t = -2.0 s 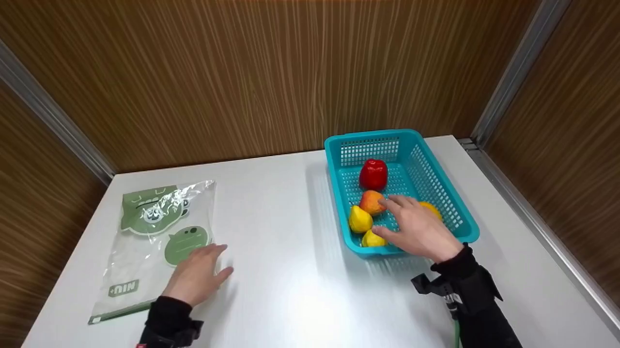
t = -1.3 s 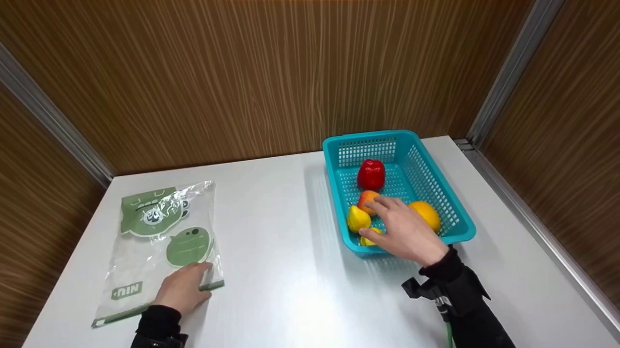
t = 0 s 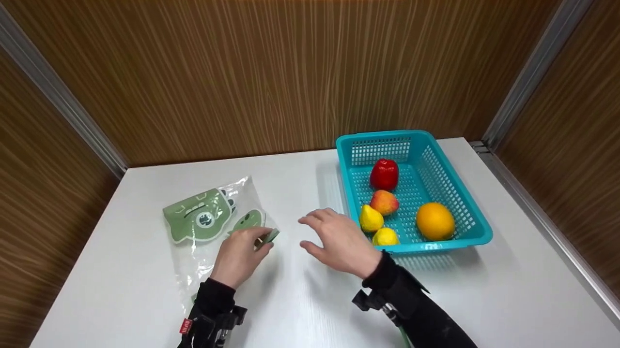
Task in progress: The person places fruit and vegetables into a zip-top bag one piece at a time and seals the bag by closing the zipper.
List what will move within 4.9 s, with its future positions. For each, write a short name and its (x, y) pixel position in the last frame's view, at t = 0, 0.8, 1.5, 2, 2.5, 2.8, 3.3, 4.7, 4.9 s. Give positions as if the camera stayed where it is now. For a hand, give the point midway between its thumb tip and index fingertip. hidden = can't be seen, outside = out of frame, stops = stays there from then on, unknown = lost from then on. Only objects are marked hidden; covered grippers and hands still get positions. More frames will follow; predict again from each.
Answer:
clear zip-top bag with green cartoon print: (215, 242) (222, 243) (228, 243) (245, 229) (251, 227) (255, 226) (263, 225) stops
left hand: (279, 236) (289, 244) (293, 248) (270, 253) (276, 258) (274, 255) (271, 252) (274, 253) (271, 249)
right hand: (306, 231) (296, 235) (296, 238) (311, 217) (305, 225) (310, 222) (314, 218) (305, 222) (299, 228)

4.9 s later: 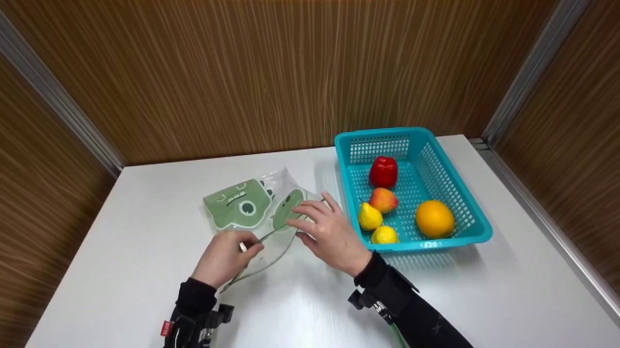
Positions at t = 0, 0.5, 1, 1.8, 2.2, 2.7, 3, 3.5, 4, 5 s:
clear zip-top bag with green cartoon print: (260, 223) (258, 216) (245, 215) (250, 210) (250, 210) (250, 210) (250, 211) (249, 211) (251, 210) (259, 212)
yellow pear: (384, 236) (384, 236) (384, 236) (384, 236) (384, 236) (381, 234) (383, 233) (386, 218) (370, 203) (275, 232)
left hand: (269, 248) (252, 226) (240, 217) (254, 222) (255, 223) (256, 223) (255, 223) (255, 223) (257, 222) (268, 226)
right hand: (297, 226) (298, 229) (301, 242) (385, 205) (383, 223) (381, 232) (383, 232) (386, 216) (369, 201) (275, 230)

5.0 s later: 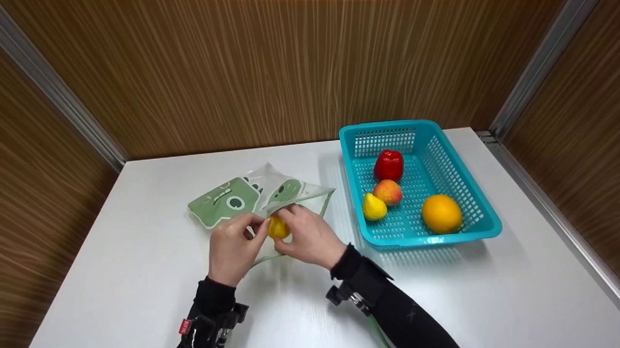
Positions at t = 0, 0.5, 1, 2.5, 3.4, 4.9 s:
yellow pear: (279, 227) (269, 229) (258, 219) stops
orange: (442, 214) (442, 214) (442, 214) (439, 214) (436, 212) (294, 232)
right hand: (279, 225) (270, 223) (289, 235) (432, 201) (432, 206) (293, 226)

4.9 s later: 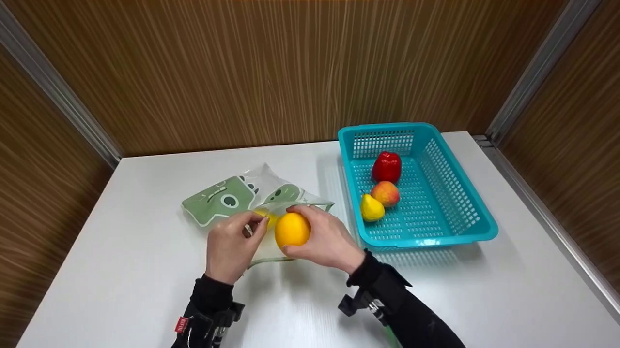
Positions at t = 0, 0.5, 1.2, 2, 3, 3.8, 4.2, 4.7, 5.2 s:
orange: (293, 232) (280, 229) (273, 229) (279, 230) stops
yellow pear: (372, 208) (372, 208) (372, 208) (372, 208) (372, 209) (376, 221) (376, 199) (344, 219) (312, 251)
right hand: (291, 226) (275, 221) (269, 223) (321, 224) (370, 207) (375, 220) (372, 200) (340, 220) (309, 252)

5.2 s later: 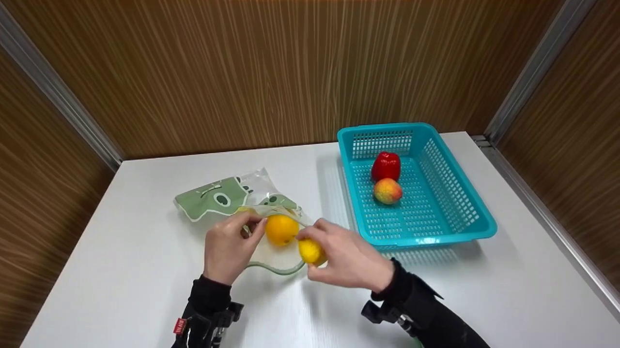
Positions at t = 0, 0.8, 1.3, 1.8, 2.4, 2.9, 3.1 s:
yellow pear: (312, 250) (282, 245) (273, 235) (273, 235) (279, 231) stops
right hand: (309, 252) (280, 243) (273, 234) (277, 236) (291, 246) (321, 223) (347, 204)

